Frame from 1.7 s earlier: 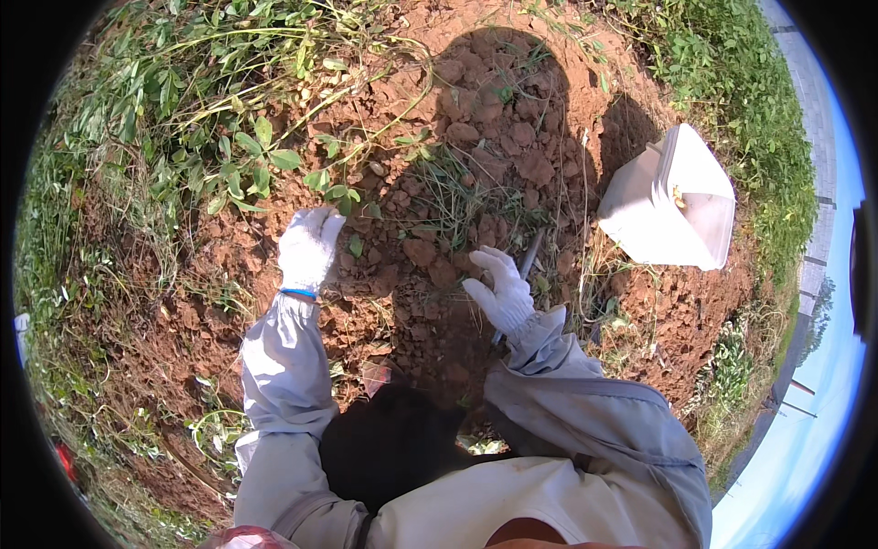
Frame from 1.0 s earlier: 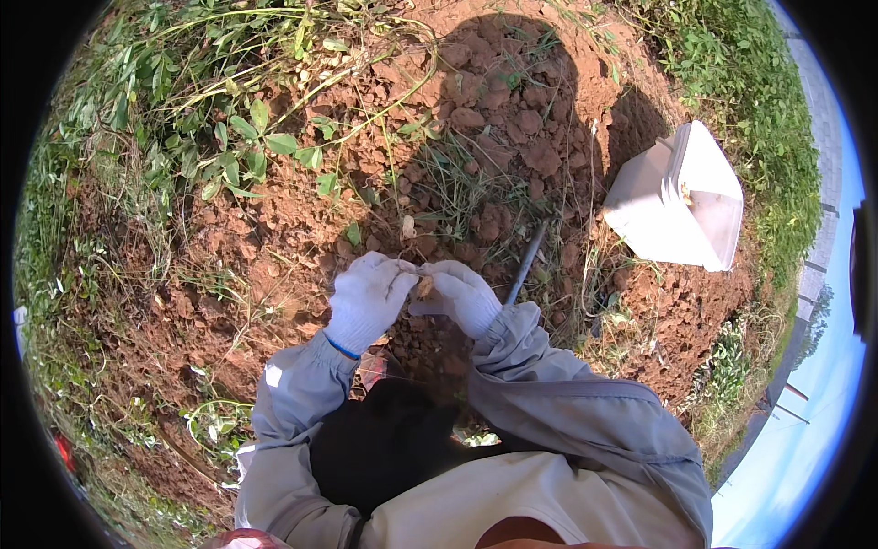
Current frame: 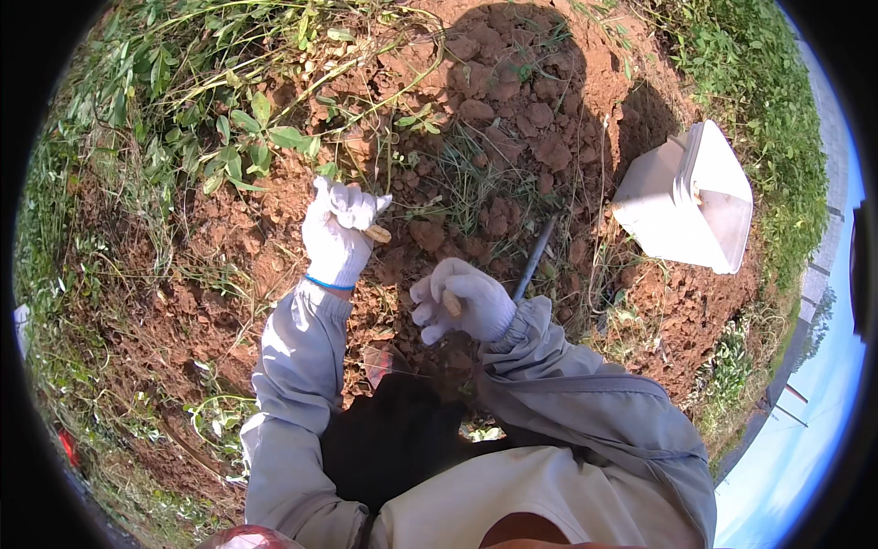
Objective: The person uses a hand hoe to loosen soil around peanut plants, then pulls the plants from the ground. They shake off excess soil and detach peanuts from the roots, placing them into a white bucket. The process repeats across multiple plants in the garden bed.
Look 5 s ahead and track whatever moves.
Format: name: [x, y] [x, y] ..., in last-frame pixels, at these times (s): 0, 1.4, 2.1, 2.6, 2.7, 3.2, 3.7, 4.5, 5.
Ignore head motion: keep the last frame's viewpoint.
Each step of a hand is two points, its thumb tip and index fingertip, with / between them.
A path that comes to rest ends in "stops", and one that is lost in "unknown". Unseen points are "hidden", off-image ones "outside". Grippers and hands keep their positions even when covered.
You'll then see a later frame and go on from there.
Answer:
hand hoe with metal prongs: [538, 251] [538, 251] [538, 251] [530, 268] [533, 264] [539, 256] [435, 255] [353, 300] [287, 338]
peanut plant with roots and grass strands: hidden hidden hidden hidden hidden [155, 273] [130, 276] [187, 339] [201, 356]
thin peanut stem with pods: [375, 231] [437, 243] [388, 329] hidden hidden hidden hidden hidden hidden
left hand: [325, 180]/[337, 211] [444, 254]/[417, 250] [400, 340]/[376, 350] [354, 465]/[353, 475] [358, 466]/[356, 476] [201, 314]/[173, 305] [137, 278]/[134, 282] [186, 329]/[195, 304] [180, 334]/[193, 343]
right hand: [439, 278]/[433, 292] [470, 167]/[465, 164] [643, 205]/[653, 172] [509, 305]/[522, 307] [508, 293]/[521, 298] [533, 275]/[534, 279] [480, 322]/[485, 317] [199, 343]/[173, 322] [259, 347]/[242, 327]

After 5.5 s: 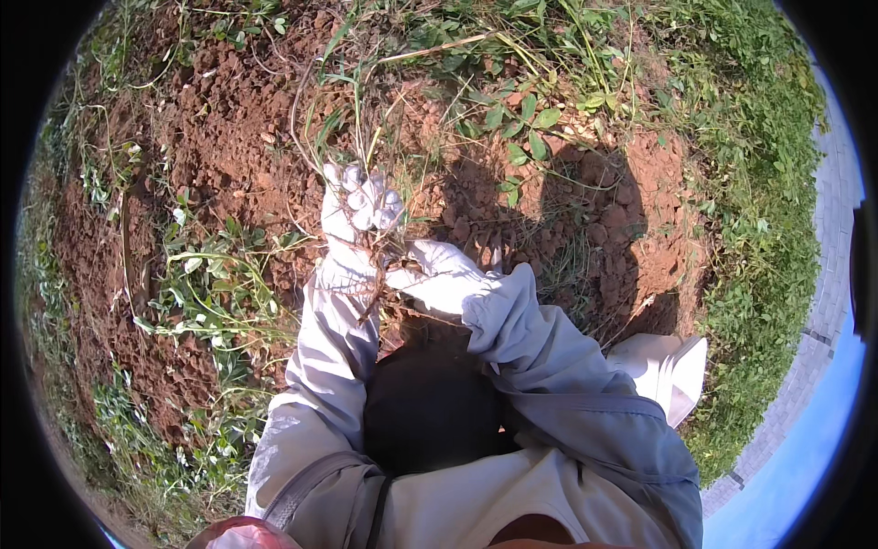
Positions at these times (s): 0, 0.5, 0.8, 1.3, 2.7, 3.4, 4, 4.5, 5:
hand hoe with metal prongs: [490, 263] [490, 263] [490, 263] [490, 263] [490, 263] [452, 289] [324, 235] [232, 299] [268, 312]
peanut plant with roots and grass strands: [365, 199] [307, 243] [284, 245] [137, 369] hidden hidden hidden hidden hidden
leafy peanut vine: [219, 291] [219, 291] [219, 291] [219, 291] [219, 291] [219, 291] [226, 397] [234, 423] [234, 423]
long thin yellowish stem: hidden hidden hidden hidden [325, 304] [325, 304] [325, 304] [325, 304] [312, 350]
left hand: [326, 162]/[351, 181] [280, 218]/[295, 237] [253, 228]/[273, 252] [121, 355]/[138, 350] [303, 439]/[306, 448] [286, 298]/[269, 275] [299, 439]/[289, 435] [301, 352]/[282, 334] [325, 374]/[315, 358]
right hand: [395, 281]/[399, 248] [389, 284]/[373, 272] [405, 296]/[384, 273] [608, 270]/[594, 254] [499, 312]/[526, 296] [469, 310]/[477, 299] [424, 289]/[428, 280] [330, 306]/[335, 291] [340, 312]/[347, 292]

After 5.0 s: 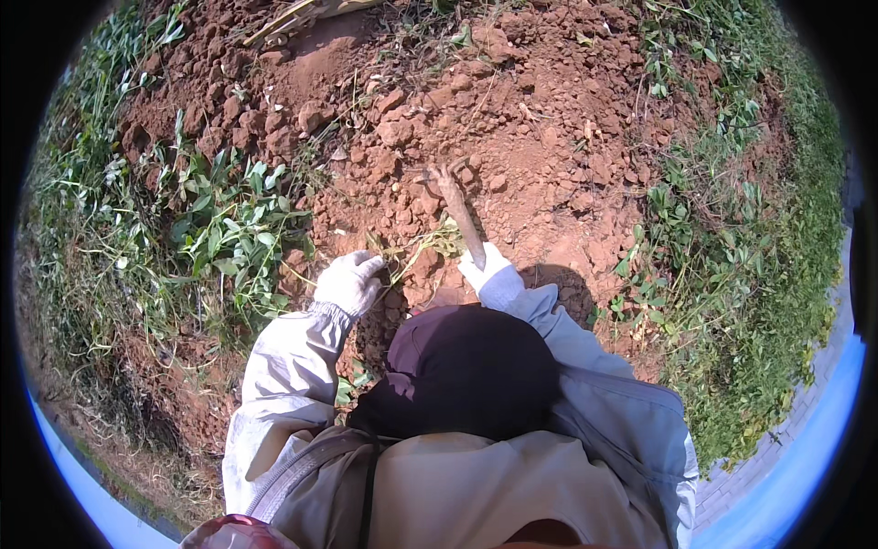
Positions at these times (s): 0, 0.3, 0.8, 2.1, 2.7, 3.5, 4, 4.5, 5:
hand hoe with metal prongs: [461, 220] [491, 262] [509, 264] [543, 282] [543, 282] [543, 282] [525, 280] [623, 224] [649, 281]
long thin yellowish stem: [391, 255] [405, 273] [405, 273] hidden hidden hidden hidden hidden hidden
handful of peanut pods: hidden hidden [410, 211] hidden hidden [566, 196] hidden hidden hidden
left hand: [374, 282]/[377, 259] [393, 201]/[389, 185] [408, 206]/[404, 194] [565, 198]/[554, 186] [557, 125]/[553, 116] [570, 208]/[566, 195] [522, 154]/[524, 148] [584, 126]/[584, 124] [600, 182]/[601, 184]
right hand: [463, 266]/[475, 257] [483, 312]/[489, 314] [496, 306]/[501, 305] [612, 223]/[589, 214] [540, 286]/[541, 269] [611, 204]/[600, 199] [503, 305]/[523, 283] [593, 221]/[589, 221] [603, 274]/[605, 263]

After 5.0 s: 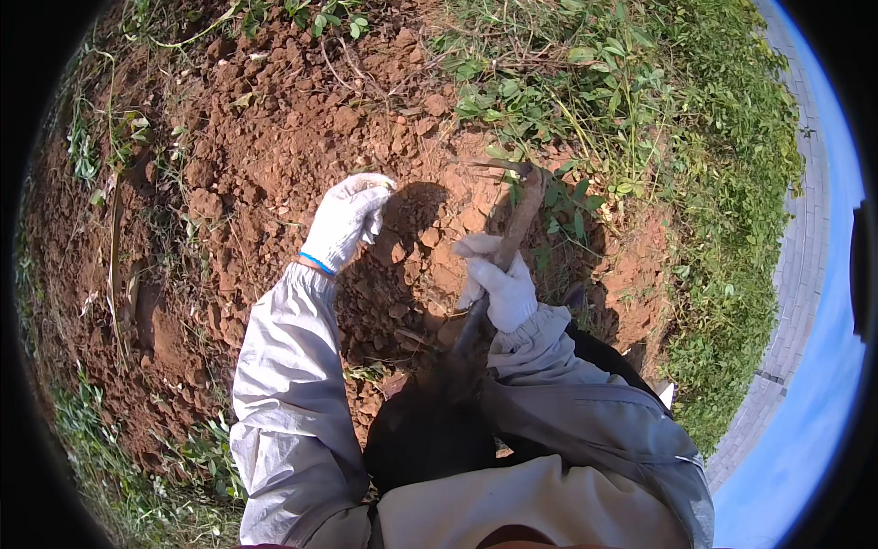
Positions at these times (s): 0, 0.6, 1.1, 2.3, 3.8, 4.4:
hand hoe with metal prongs: [516, 231] [558, 248] [624, 335] [664, 317] [537, 368] [617, 322]
left hand: [382, 190]/[389, 186] [466, 325]/[471, 324] [649, 256]/[650, 299] [668, 318]/[650, 311] [616, 281]/[626, 275] [599, 295]/[608, 300]
right hand: [471, 264]/[468, 247] [519, 279]/[518, 278] [596, 347]/[584, 339] [656, 306]/[647, 302] [531, 387]/[527, 389] [607, 319]/[599, 317]

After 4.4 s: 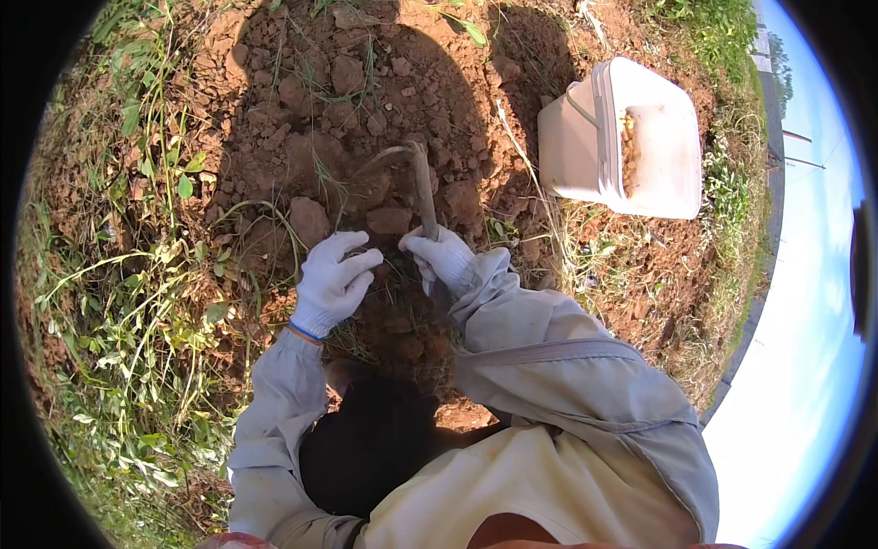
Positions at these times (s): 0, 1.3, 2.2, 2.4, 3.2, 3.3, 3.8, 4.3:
hand hoe with metal prongs: [424, 199] [526, 91] [421, 81] [504, 129] [513, 148] stops
peanut pod: hidden hidden [381, 141] [381, 141] [378, 166] [387, 179] hidden hidden
left hand: [364, 269]/[373, 254] [324, 205]/[311, 178] [327, 206]/[318, 183] [326, 206]/[316, 184] [321, 205]/[314, 182] [319, 203]/[310, 180] [347, 215]/[336, 191] [353, 207]/[348, 182]
right hand: [412, 236]/[408, 238] [487, 114]/[485, 111] [416, 122]/[421, 125] [475, 154]/[493, 129] [377, 173]/[381, 176] [388, 180]/[388, 188] [494, 201]/[476, 210] [711, 190]/[693, 186]

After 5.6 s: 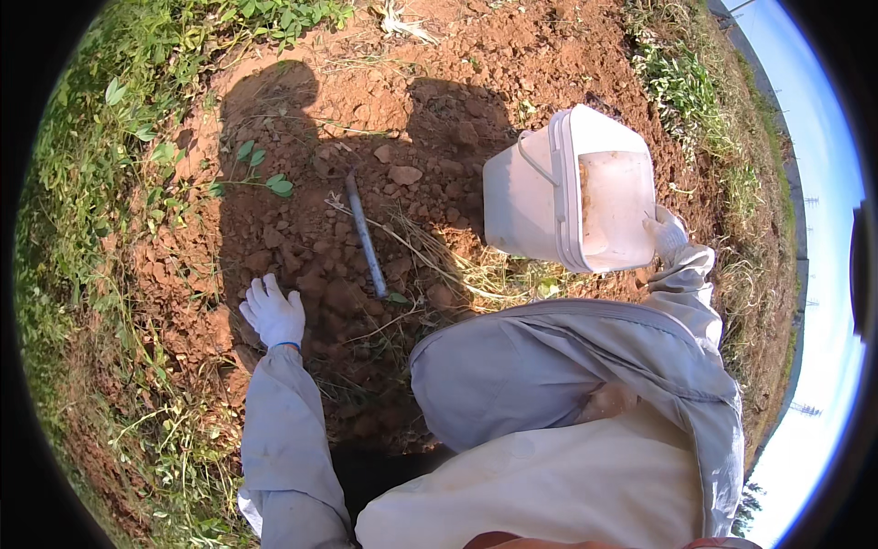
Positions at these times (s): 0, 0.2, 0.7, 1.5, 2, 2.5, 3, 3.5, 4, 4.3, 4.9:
hand hoe with metal prongs: [362, 231] [362, 231] [360, 219] [328, 198] [320, 154] [393, 61] [417, 181] [394, 105] [368, 147] [398, 185] [325, 119]
right hand: [645, 218]/[643, 202] [627, 204]/[639, 166] [359, 277]/[362, 282] [356, 245]/[363, 245] [337, 201]/[347, 202] [383, 127]/[390, 130] [414, 233]/[418, 230] [388, 171]/[391, 157] [366, 191]/[372, 191] [400, 242]/[403, 241] [336, 154]/[344, 156]

